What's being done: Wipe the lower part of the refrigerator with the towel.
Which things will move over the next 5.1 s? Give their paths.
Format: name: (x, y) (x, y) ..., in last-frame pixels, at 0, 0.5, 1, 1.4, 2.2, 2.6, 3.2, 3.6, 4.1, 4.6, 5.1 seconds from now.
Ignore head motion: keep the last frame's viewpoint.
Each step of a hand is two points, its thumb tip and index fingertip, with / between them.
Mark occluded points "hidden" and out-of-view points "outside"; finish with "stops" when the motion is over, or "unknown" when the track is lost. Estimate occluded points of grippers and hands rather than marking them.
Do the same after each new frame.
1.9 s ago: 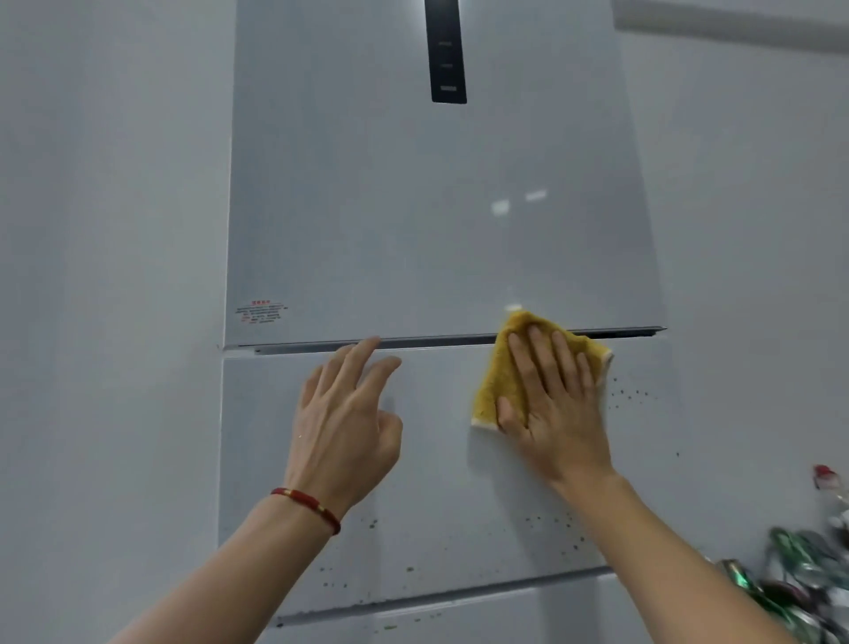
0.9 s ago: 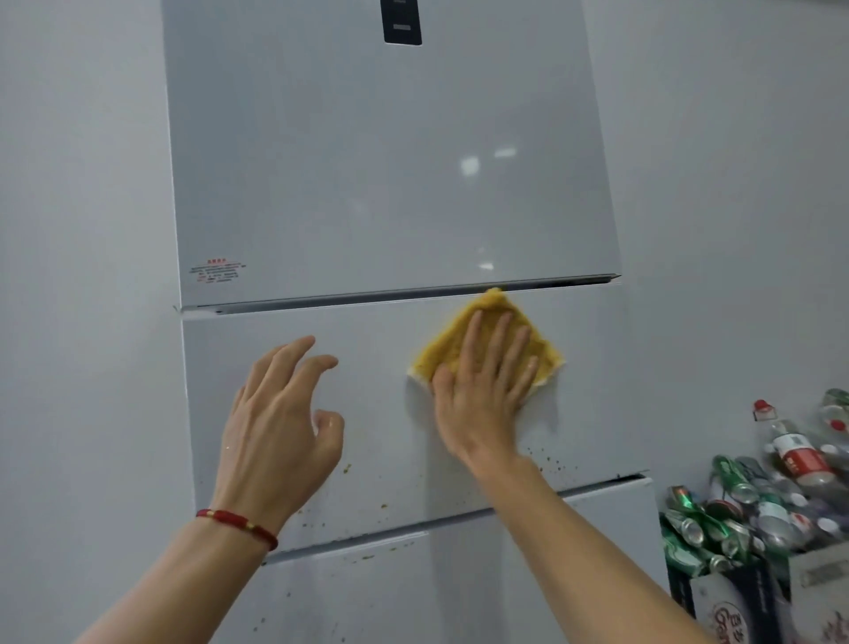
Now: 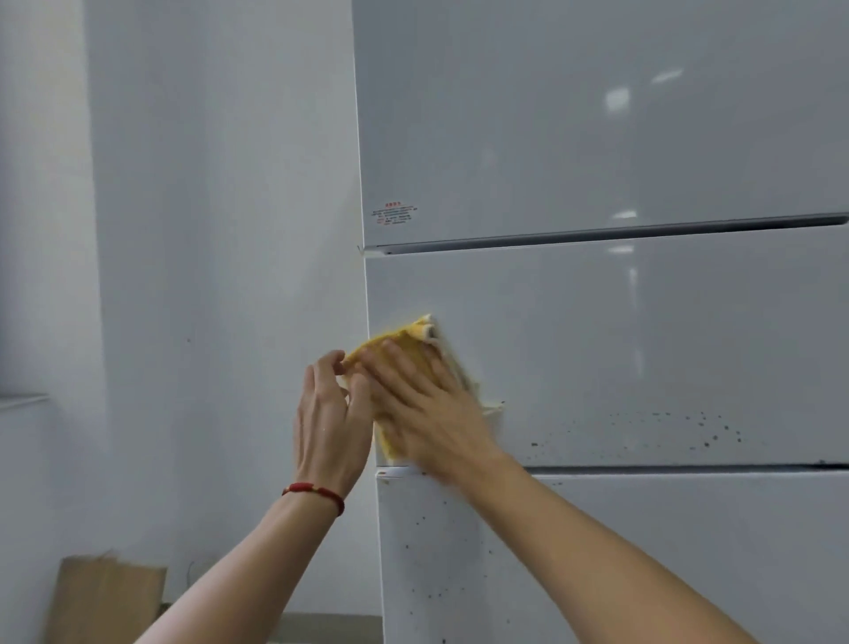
yellow towel: (411, 382) (434, 392) (591, 421) (562, 418) (710, 403) (685, 308) (792, 276) (580, 295) (677, 385) (527, 418) (208, 602)
left hand: (354, 372)/(346, 352) (323, 405)/(325, 379) (371, 423)/(355, 399) (504, 428)/(506, 386) (534, 458)/(557, 407) (396, 409)/(410, 364) (429, 361)/(420, 316) (358, 391)/(345, 345) (395, 436)/(387, 385) (316, 511)/(310, 461) outside
right hand: (384, 408)/(369, 361) (390, 401)/(413, 350) (574, 455)/(558, 404) (542, 460)/(521, 410) (669, 433)/(690, 367) (631, 293)/(685, 271) (733, 282)/(777, 237) (528, 297)/(567, 256) (633, 411)/(648, 355) (468, 424)/(506, 387) (237, 555)/(221, 577)

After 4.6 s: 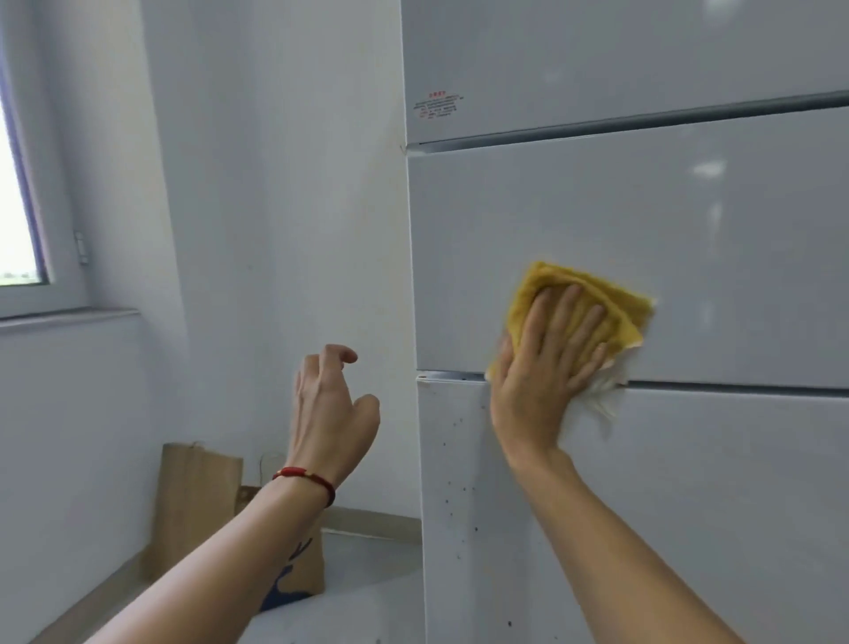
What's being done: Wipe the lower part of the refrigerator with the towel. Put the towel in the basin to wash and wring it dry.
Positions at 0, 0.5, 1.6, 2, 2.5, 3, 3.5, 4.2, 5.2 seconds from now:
yellow towel: (574, 328) (272, 469) hidden hidden hidden hidden hidden hidden hidden
left hand: (362, 399)/(355, 356) (148, 584)/(153, 540) unknown
right hand: (511, 333)/(554, 296) (295, 435)/(282, 451) unknown

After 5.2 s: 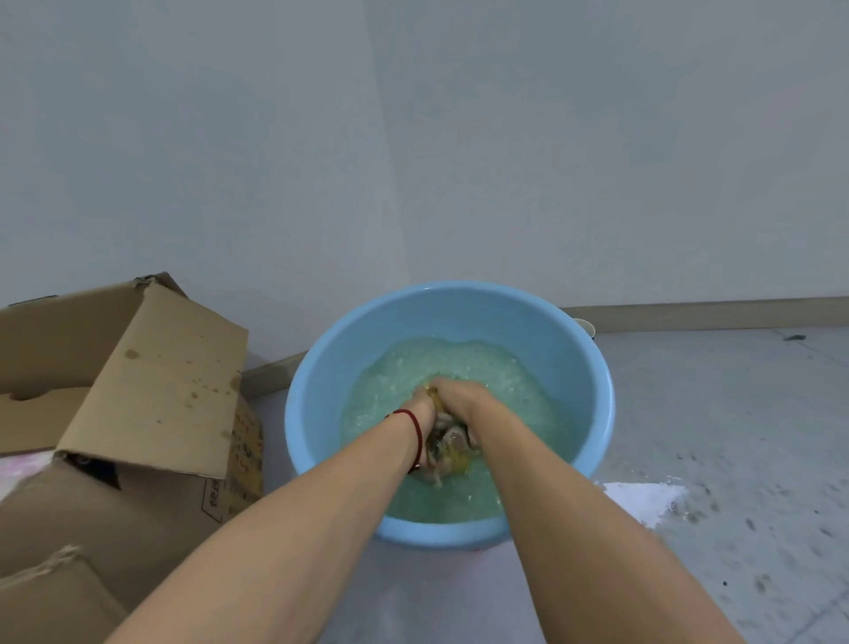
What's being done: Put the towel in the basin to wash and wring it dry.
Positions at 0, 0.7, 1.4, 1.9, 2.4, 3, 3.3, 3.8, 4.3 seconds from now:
yellow towel: (448, 441) (449, 349) (477, 328) (480, 357) (467, 390) (478, 395) (450, 390) (460, 380) (442, 375)
left hand: (434, 396)/(450, 422) (468, 286)/(451, 297) (506, 384)/(488, 379) (446, 342)/(492, 313) (453, 426)/(447, 406) (445, 353)/(468, 353) (449, 423)/(445, 416) (431, 349)/(439, 348) (414, 362)/(431, 353)
right hand: (433, 393)/(435, 413) (471, 365)/(456, 294) (477, 341)/(475, 328) (482, 298)/(427, 364) (471, 413)/(469, 397) (454, 383)/(440, 421) (467, 405)/(469, 388) (468, 319)/(414, 366) (416, 408)/(417, 402)

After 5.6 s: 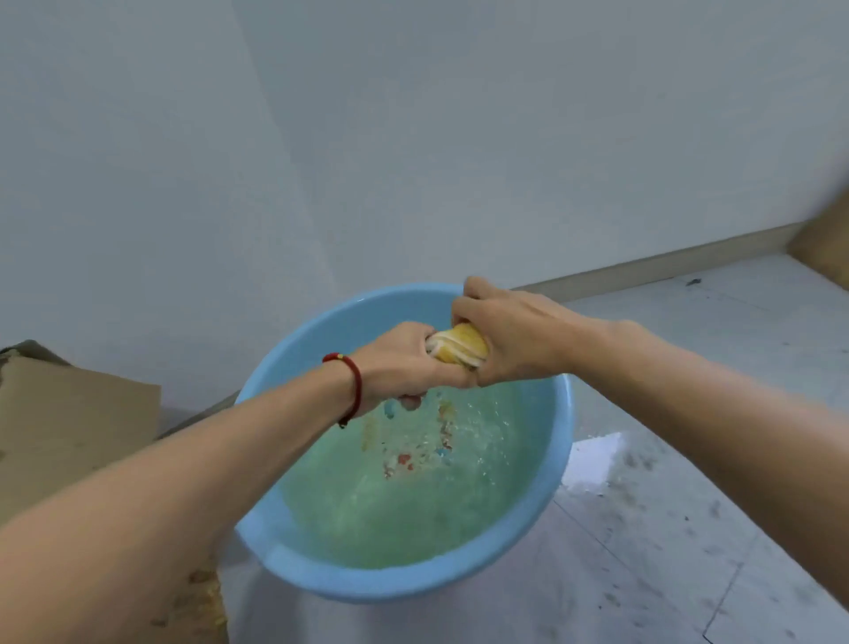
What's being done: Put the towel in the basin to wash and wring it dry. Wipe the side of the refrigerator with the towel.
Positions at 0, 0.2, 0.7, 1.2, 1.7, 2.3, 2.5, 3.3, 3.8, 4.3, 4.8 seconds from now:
yellow towel: (456, 347) (586, 296) outside outside hidden hidden hidden hidden hidden hidden hidden
left hand: (475, 384)/(451, 371) (587, 318)/(583, 287) outside outside unknown
right hand: (463, 373)/(458, 333) (594, 329)/(597, 335) outside outside unknown

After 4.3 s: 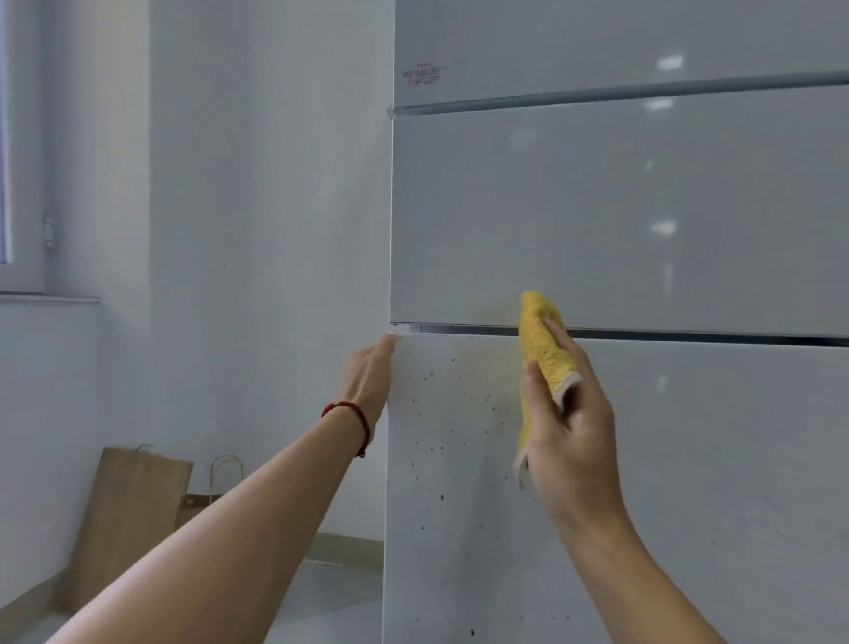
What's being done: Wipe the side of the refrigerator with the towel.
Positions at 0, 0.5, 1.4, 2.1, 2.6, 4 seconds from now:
yellow towel: (545, 368) (422, 334) (508, 356) (593, 341) (583, 373) (657, 427)
middle refrigerator door: (637, 215) (637, 215) (627, 214) (632, 210) (610, 229) (610, 229)
left hand: (391, 337)/(404, 366) (376, 339)/(390, 381) (394, 271)/(386, 303) (387, 273)/(391, 299) (396, 316)/(408, 325) (410, 448)/(406, 395)
right hand: (531, 364)/(542, 315) (388, 349)/(392, 327) (479, 388)/(475, 348) (589, 340)/(576, 317) (549, 371)/(557, 339) (599, 445)/(643, 387)

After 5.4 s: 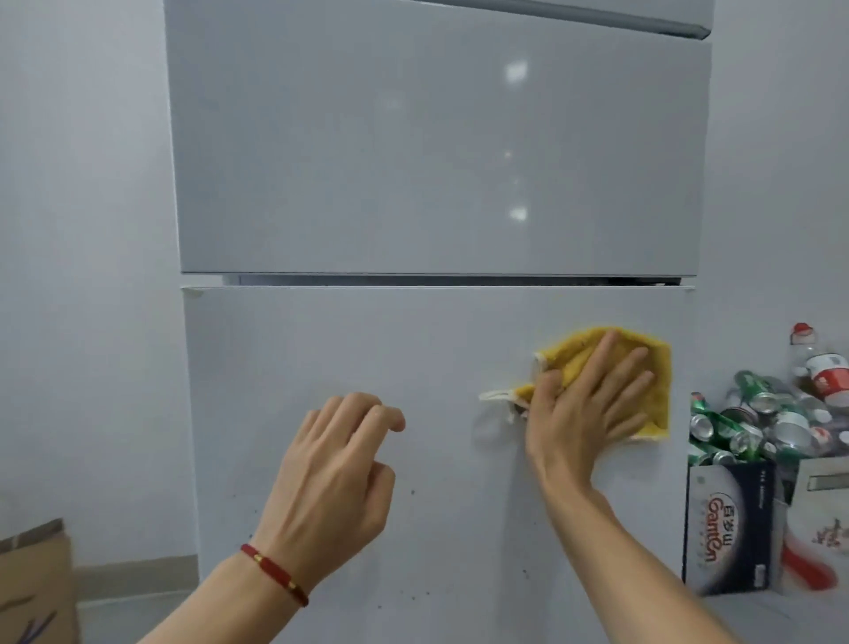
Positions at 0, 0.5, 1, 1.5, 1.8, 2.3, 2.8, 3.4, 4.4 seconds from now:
yellow towel: (600, 384) (220, 430) (438, 475) (418, 509) (419, 517) (655, 524) (614, 489) (496, 545) (426, 545)
left hand: (360, 458)/(391, 426) (172, 521)/(162, 471) (194, 607)/(175, 505) (230, 593)/(192, 520) (226, 619)/(205, 524) (375, 614)/(377, 507) (411, 626)/(412, 520) (312, 604)/(303, 519) outside/(223, 582)
right hand: (556, 367)/(612, 336) (200, 507)/(163, 460) (370, 493)/(422, 426) (374, 559)/(387, 485) (356, 546)/(392, 475) (644, 504)/(681, 479) (571, 520)/(598, 451) (484, 612)/(457, 543) (442, 597)/(391, 559)

